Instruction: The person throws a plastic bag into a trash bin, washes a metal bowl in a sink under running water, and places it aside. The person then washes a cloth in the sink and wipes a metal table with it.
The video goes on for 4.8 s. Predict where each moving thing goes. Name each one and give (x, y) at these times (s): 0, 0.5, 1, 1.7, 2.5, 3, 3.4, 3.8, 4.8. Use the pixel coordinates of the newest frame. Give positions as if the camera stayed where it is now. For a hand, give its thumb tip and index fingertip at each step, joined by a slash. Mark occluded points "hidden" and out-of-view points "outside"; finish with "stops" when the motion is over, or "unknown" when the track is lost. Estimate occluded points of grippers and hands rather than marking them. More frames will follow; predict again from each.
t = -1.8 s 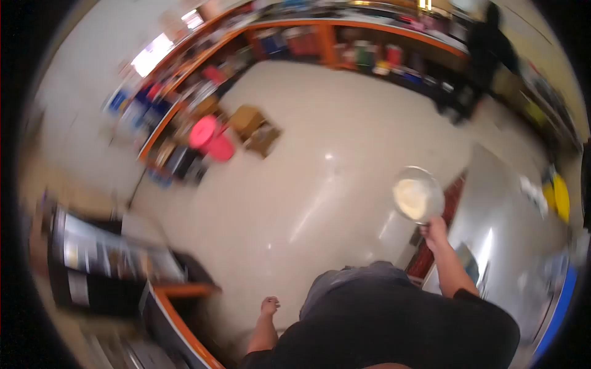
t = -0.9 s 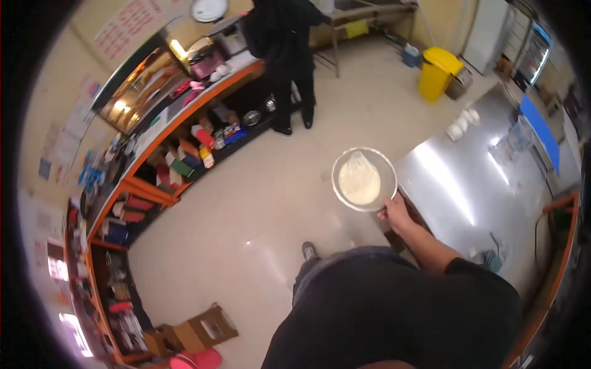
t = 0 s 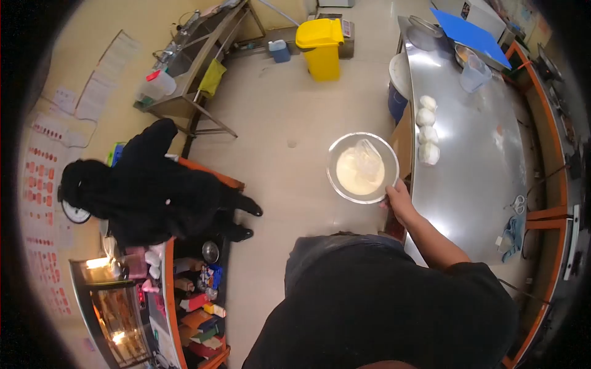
metal bowl: (363, 167) (351, 96) (333, 44) (282, 7) (253, 2) (258, 3) (268, 5) (284, 2) (213, 17)
clear plastic bag: (367, 161) (367, 161) (367, 161) (367, 161) (367, 161) outside outside outside hidden
left hand: (296, 297)/(296, 296) (257, 130)/(258, 131) (249, 113)/(248, 114) (241, 54)/(242, 55) (245, 7)/(248, 8) (248, 5)/(253, 7) (259, 7)/(265, 8) (275, 4)/(280, 5) (211, 20)/(209, 24)
right hand: (388, 184)/(384, 177) (364, 110)/(367, 108) (341, 50)/(342, 50) (288, 7)/(289, 9) outside outside outside outside (256, 15)/(256, 16)

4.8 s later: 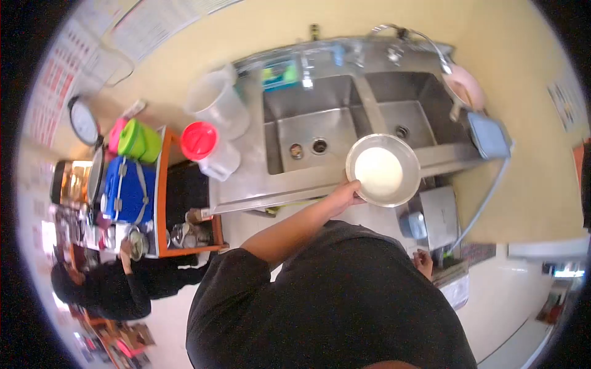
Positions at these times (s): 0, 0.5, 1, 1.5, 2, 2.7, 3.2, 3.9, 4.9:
metal bowl: (382, 170) (300, 132) (315, 130) (322, 133) (315, 141) (320, 147) (323, 146) (321, 149) (309, 136)
left hand: (361, 183)/(359, 168) (290, 148)/(288, 143) (305, 142)/(307, 143) (315, 147)/(313, 147) (310, 159)/(299, 151) (313, 160)/(310, 158) (317, 156)/(316, 156) (320, 159)/(318, 159) (304, 145)/(286, 151)
right hand: (416, 253)/(417, 250) (358, 114)/(357, 112) (308, 63)/(307, 58) (308, 99)/(305, 94) (302, 95)/(297, 99) (295, 97)/(293, 95) (293, 114)/(292, 112) (301, 76)/(296, 77) (293, 91)/(291, 85)

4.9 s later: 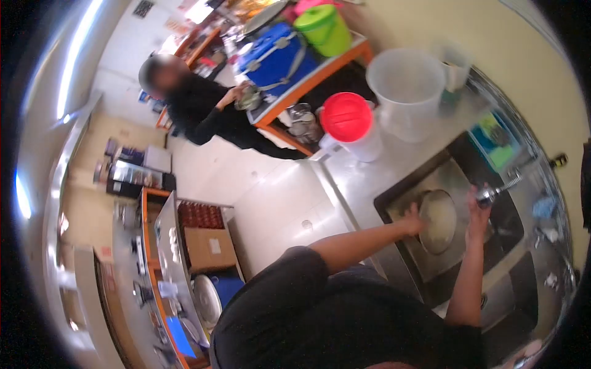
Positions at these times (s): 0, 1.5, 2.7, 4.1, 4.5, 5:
metal bowl: (437, 221) (455, 227) (433, 211) (447, 206) (448, 211) (450, 216)
left hand: (423, 221)/(412, 201) (468, 204)/(468, 204) (418, 216)/(413, 195) (473, 203)/(472, 201) (468, 203)/(466, 202) (430, 203)/(428, 205)
right hand: (470, 196)/(479, 184) (462, 242)/(469, 236) (455, 181)/(445, 185) (437, 234)/(435, 226) (439, 238)/(438, 233) (444, 250)/(442, 238)

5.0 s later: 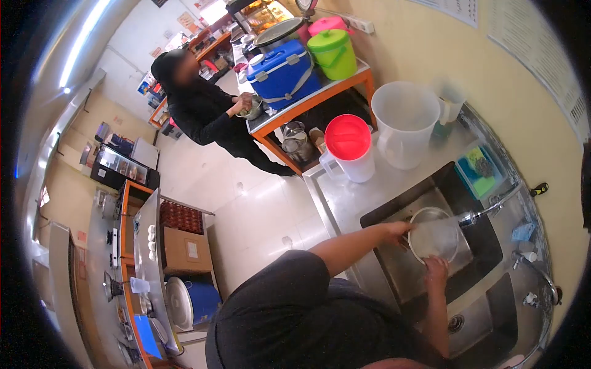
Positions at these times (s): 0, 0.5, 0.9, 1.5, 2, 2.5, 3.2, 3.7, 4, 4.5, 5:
metal bowl: (434, 237) (422, 239) (419, 240) (415, 238) (413, 239) (423, 255) (402, 241) (395, 234) (409, 224) (397, 232) (406, 237)
yellow-green sponge with steel scourer: (481, 163) (481, 163) (481, 163) (477, 158) (408, 234) (427, 261) (422, 222) (416, 219) (405, 258) (416, 262) (426, 255)
left hand: (416, 224)/(414, 227) (409, 243)/(406, 231) (400, 244)/(402, 219) (398, 241)/(394, 218) (401, 242)/(393, 223) (407, 249)/(407, 250) (388, 228)/(390, 236) (384, 222)/(390, 208) (393, 224)/(394, 202) (402, 209)/(404, 220) (402, 229)/(399, 217)
right hand: (427, 268)/(426, 256) (443, 217)/(439, 217) (471, 178)/(472, 170) (477, 160)/(479, 149) (407, 236)/(415, 224) (422, 258)/(427, 249) (409, 236)/(422, 220) (409, 219)/(424, 210) (408, 246)/(410, 246) (413, 251)/(418, 247) (406, 249)/(418, 244)

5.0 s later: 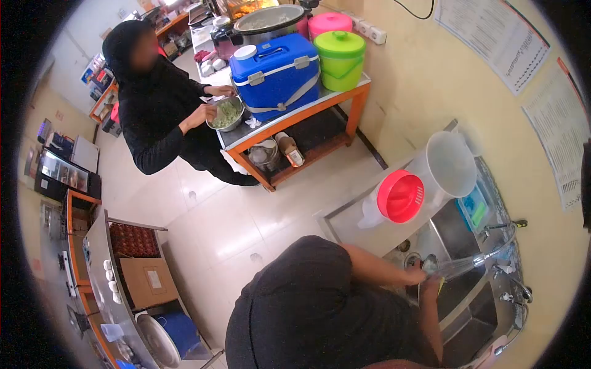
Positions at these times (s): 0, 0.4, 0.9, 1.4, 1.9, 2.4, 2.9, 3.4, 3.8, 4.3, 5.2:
yellow-green sponge with steel scourer: (438, 283) (438, 278) (438, 271) (425, 293) (436, 295) (437, 291) (447, 256) (444, 259) (442, 262) (455, 242) (475, 204)
left hand: (425, 270)/(416, 255) (424, 261)/(416, 247) (424, 272)/(420, 260) (412, 267)/(412, 255) (414, 261)/(415, 253) (419, 276)/(423, 271) (444, 256)/(441, 262) (435, 241)/(435, 248) (434, 254)/(434, 259) (430, 247)/(426, 249) (431, 256)/(431, 260)
right hand: (422, 281)/(431, 275) (420, 273)/(413, 272) (438, 268)/(443, 254) (430, 290)/(433, 289) (446, 288)/(450, 286) (439, 284)/(449, 280) (444, 259)/(454, 248) (446, 274)/(440, 267) (446, 255)/(446, 251) (446, 274)/(449, 273) (449, 264)/(448, 263)

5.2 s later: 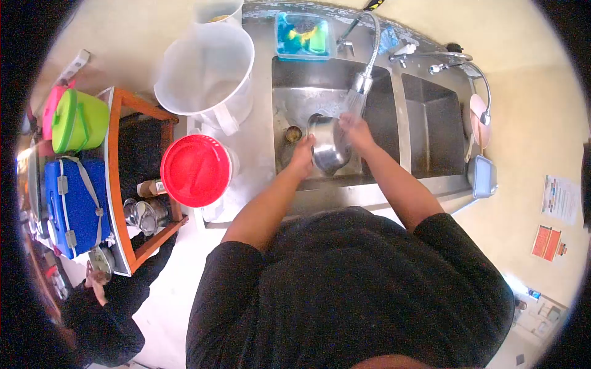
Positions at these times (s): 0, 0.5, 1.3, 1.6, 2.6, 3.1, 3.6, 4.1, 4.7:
metal bowl: (330, 144) (332, 152) (306, 130) (314, 136) (331, 145) (333, 142) (339, 145) (319, 141) (350, 141)
flexible chrome faucet: (371, 61) (373, 62) (361, 58) (360, 53) (367, 60) stops
left hand: (312, 132)/(319, 133) (312, 136)/(324, 140) (328, 146)/(326, 143) (319, 158)/(318, 155) (322, 151)/(321, 138) (315, 121)/(298, 120) (317, 141)/(300, 124) (301, 151)/(282, 133) (323, 136)/(328, 139)
right hand: (338, 117)/(338, 115) (365, 84)/(370, 75) (335, 79)/(346, 64) (333, 80)/(343, 65) (344, 112)/(346, 102) (341, 151)/(345, 151) (328, 124)/(324, 121) (328, 153)/(327, 144) (369, 148)/(372, 137)

